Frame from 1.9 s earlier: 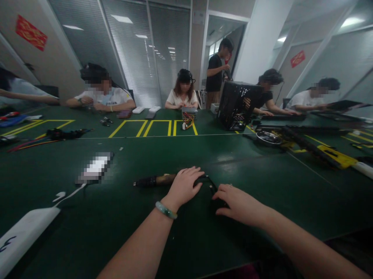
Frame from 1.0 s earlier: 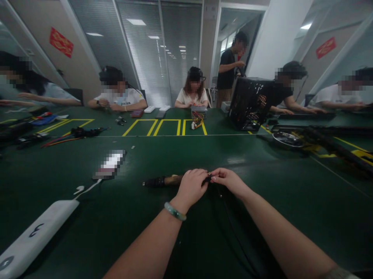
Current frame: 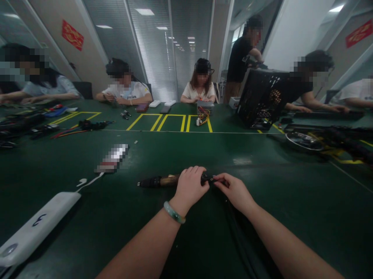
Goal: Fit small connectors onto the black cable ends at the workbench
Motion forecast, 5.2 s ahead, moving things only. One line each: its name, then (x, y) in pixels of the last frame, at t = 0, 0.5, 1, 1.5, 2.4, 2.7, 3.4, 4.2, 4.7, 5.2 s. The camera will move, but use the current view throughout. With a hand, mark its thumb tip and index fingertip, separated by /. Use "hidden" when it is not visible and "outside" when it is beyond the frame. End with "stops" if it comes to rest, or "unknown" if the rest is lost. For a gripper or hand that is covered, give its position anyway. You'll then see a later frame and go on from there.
black cable with metal-tipped connector: (212, 179) (213, 187) (217, 177) (214, 182) (215, 184) (216, 180) (216, 185) (215, 191) stops
left hand: (207, 181)/(207, 173) (209, 180)/(207, 177) (211, 183)/(209, 179) (210, 183)/(210, 181) (208, 186)/(207, 180) (209, 186)/(208, 180) (213, 188)/(211, 186) (213, 194)/(212, 192) stops
right hand: (217, 183)/(215, 180) (216, 193)/(216, 194) (223, 177)/(222, 178) (218, 187)/(217, 186) (219, 190)/(218, 192) (220, 183)/(219, 184) (221, 191)/(220, 192) (218, 194)/(217, 194) (218, 194)/(216, 194) (216, 191)/(216, 195)

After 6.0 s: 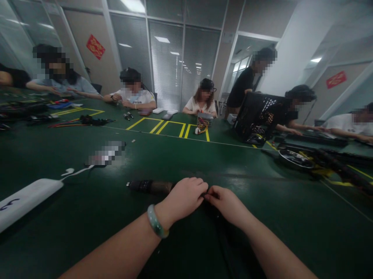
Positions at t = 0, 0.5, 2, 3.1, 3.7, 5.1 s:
black cable with metal-tipped connector: (206, 194) (205, 192) (205, 187) stops
left hand: (203, 196)/(203, 195) (200, 194)/(203, 192) (202, 190)/(204, 188) stops
right hand: (208, 196)/(209, 201) (207, 192)/(206, 197) (208, 190)/(206, 192) stops

